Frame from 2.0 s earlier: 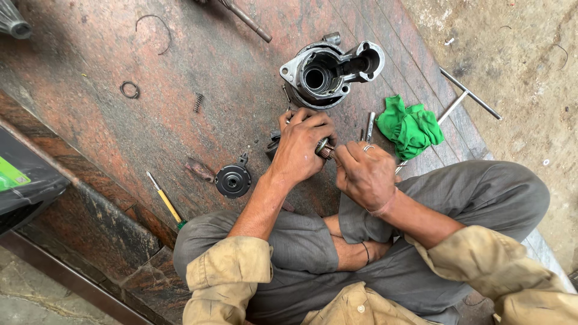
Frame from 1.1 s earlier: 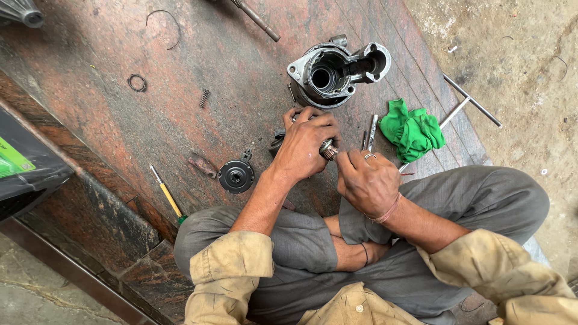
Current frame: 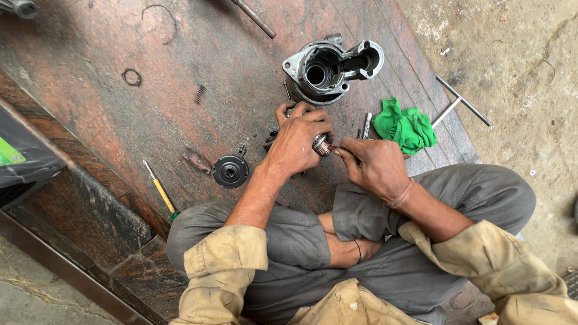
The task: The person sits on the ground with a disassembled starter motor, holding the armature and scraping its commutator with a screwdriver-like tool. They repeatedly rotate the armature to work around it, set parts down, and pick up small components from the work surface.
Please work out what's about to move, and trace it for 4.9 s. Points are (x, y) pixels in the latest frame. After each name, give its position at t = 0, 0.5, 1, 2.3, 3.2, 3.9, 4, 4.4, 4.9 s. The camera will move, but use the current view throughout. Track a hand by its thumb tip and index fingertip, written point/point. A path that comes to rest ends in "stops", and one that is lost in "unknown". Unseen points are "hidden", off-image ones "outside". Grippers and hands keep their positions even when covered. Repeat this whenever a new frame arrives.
thin red scraping tool: (368, 152) (366, 155) (368, 157) (364, 155) (369, 166) (367, 155) (368, 155) (366, 153) (370, 156)
right hand: (338, 153)/(345, 153) (334, 152)/(344, 154) (336, 155)/(345, 156) (331, 150)/(342, 150) (335, 164)/(348, 166) (335, 149)/(346, 155) (335, 151)/(345, 156) (333, 152)/(347, 160) (335, 156)/(351, 163)

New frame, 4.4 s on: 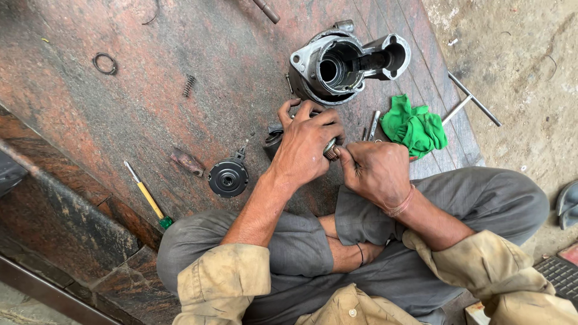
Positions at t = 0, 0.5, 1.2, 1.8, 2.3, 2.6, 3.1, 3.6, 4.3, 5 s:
thin red scraping tool: (375, 155) (379, 159) (369, 155) (375, 166) (379, 169) (383, 170) (373, 168) (382, 171) (372, 166) (365, 170)
left hand: (328, 151)/(338, 141) (327, 155)/(337, 142) (326, 151)/(337, 134) (313, 167)/(337, 145) (311, 171)/(337, 147) (312, 165)/(338, 145) (319, 167)/(339, 144) (318, 166)/(338, 141) (319, 163)/(336, 141) (312, 167)/(330, 141)
right hand: (338, 154)/(353, 163) (340, 158)/(358, 165) (336, 152)/(348, 157) (345, 161)/(354, 167) (347, 168)/(357, 172) (345, 169)/(360, 174) (339, 167)/(351, 171) (341, 170)/(359, 176) (336, 165)/(350, 170) (334, 171)/(343, 167)

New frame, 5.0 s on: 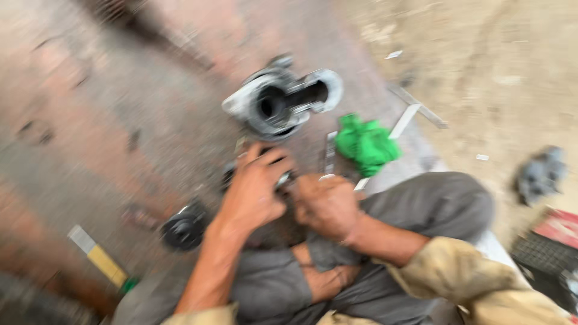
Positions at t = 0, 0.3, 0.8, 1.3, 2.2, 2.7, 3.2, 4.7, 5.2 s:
thin red scraping tool: (328, 193) (326, 195) (326, 188) (324, 185) (332, 190) (321, 188) (330, 186) (325, 179) (331, 181)
right hand: (299, 198)/(306, 194) (293, 198)/(308, 196) (289, 196)/(303, 193) (289, 189)/(301, 191) (295, 197)/(313, 198) (288, 193)/(303, 191) (294, 195)/(311, 194) (290, 184)/(303, 183) (299, 191)/(315, 190)

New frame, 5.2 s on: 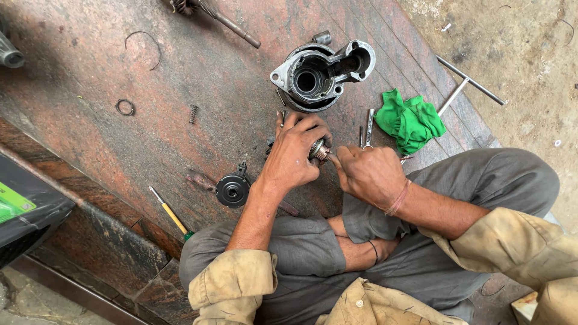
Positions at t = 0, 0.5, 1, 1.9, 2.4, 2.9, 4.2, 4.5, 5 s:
thin red scraping tool: (369, 155) (381, 158) (376, 161) (371, 162) (372, 161) (365, 158) (375, 163) (377, 169) (369, 160)
left hand: (318, 160)/(323, 144) (317, 159)/(326, 144) (314, 164)/(327, 146) (316, 165)/(328, 142) (318, 161)/(325, 144) (315, 160)/(326, 141) (319, 170)/(323, 128) (317, 168)/(324, 132) (317, 163)/(323, 133)
right hand: (336, 165)/(352, 164) (346, 156)/(355, 157) (341, 165)/(352, 165) (333, 167)/(350, 171) (334, 163)/(350, 165) (330, 161)/(345, 163) (339, 166)/(353, 167) (337, 173)/(352, 176) (334, 166)/(349, 167)

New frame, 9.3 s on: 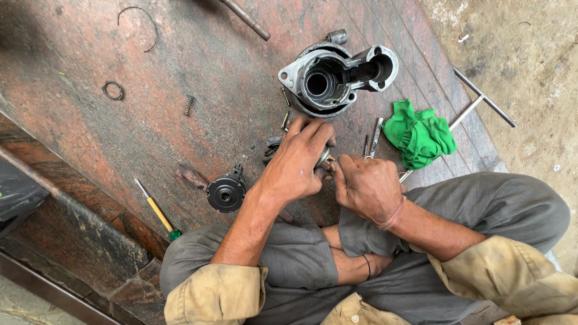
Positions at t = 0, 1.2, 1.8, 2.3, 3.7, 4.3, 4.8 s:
thin red scraping tool: (368, 168) (372, 162) (371, 166) (369, 165) (382, 172) (386, 165) (389, 167)
right hand: (334, 169)/(347, 173) (335, 165)/(349, 169) (334, 165)/(350, 170) (332, 165)/(348, 170) (342, 172)/(359, 177) (341, 164)/(356, 167) (343, 168)/(361, 172)

